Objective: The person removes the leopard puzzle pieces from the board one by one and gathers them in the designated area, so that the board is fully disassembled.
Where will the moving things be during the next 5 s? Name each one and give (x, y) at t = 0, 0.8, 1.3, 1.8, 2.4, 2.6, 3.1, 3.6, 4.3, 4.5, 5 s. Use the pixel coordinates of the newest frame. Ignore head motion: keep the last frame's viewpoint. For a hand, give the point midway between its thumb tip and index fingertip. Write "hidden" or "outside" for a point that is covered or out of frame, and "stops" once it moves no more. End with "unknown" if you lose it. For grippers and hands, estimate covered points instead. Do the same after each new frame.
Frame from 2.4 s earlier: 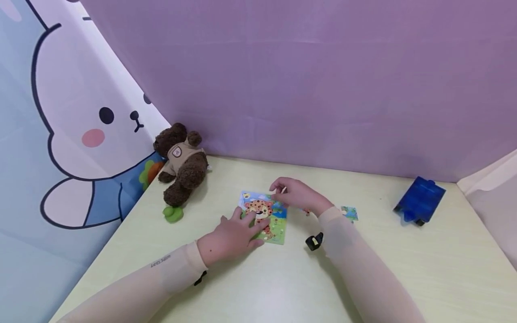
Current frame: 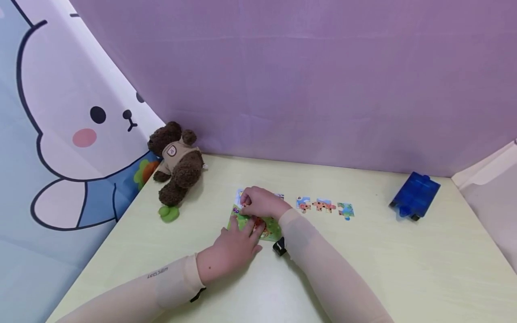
green puzzle piece with leopard cheek: (240, 209) (240, 209) (240, 208) (240, 207) (250, 197) (257, 191) (284, 188) (303, 193) (306, 220) (307, 223) (306, 225)
right hand: (240, 210) (237, 209) (237, 208) (236, 205) (246, 191) (253, 185) (280, 181) (299, 188) (301, 216) stops

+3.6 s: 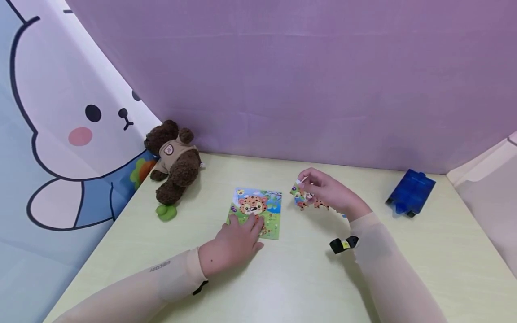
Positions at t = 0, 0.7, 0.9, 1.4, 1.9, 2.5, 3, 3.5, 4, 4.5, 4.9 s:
green puzzle piece with leopard cheek: (301, 191) (303, 218) (304, 221) (303, 223) stops
right hand: (297, 186) (298, 214) (298, 215) (297, 216) (296, 213) (284, 202) (260, 200) (256, 203) (252, 207) stops

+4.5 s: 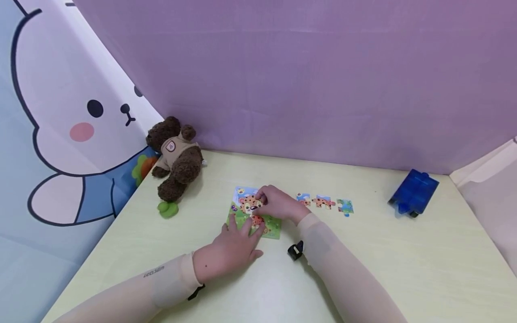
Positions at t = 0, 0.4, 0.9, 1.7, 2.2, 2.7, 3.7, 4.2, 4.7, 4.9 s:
leopard nose puzzle piece: (254, 209) (255, 209) (255, 209) (254, 208) (256, 207) (261, 204) (312, 199) (326, 221) (327, 225) (327, 225)
right hand: (253, 207) (254, 207) (254, 206) (256, 203) (259, 197) (263, 193) (312, 191) (327, 211) (327, 216) (326, 216)

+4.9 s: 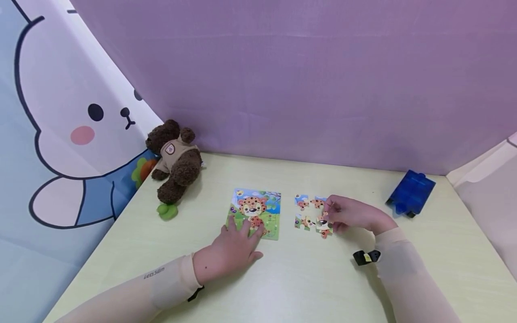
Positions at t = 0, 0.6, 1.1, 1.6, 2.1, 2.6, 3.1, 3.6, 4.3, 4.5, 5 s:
right hand: (324, 217) (323, 215) (322, 213) (310, 201) (291, 200) (276, 191) (266, 202) (262, 211) stops

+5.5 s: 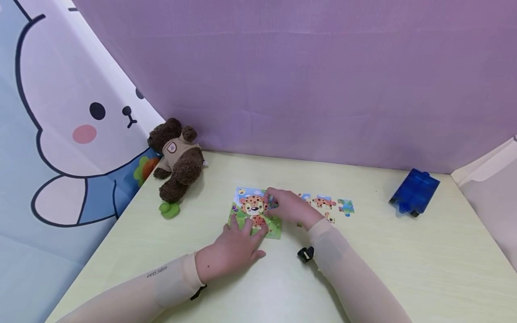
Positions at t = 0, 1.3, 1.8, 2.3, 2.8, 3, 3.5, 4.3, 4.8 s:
blue and green edge puzzle piece: (273, 206) (289, 199) (304, 200) (327, 203) (350, 218) (352, 225) stops
right hand: (262, 211) (281, 194) (301, 195) (323, 198) (345, 212) (346, 221) stops

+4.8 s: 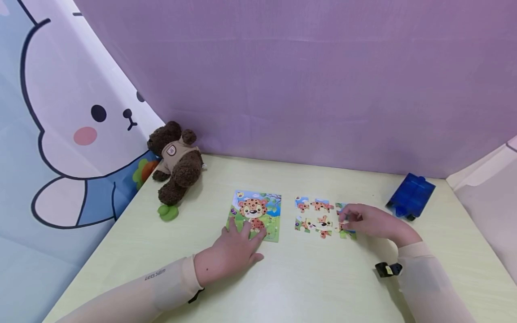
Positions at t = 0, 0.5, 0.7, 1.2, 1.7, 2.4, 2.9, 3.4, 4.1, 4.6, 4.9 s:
left hand: (263, 243) (263, 243) (263, 243) (262, 241) (262, 244) (259, 264) (257, 271) stops
right hand: (339, 225) (328, 216) (317, 211) (260, 209) (243, 206) (238, 214) (239, 220) (240, 221) (240, 222) (240, 219) (240, 218)

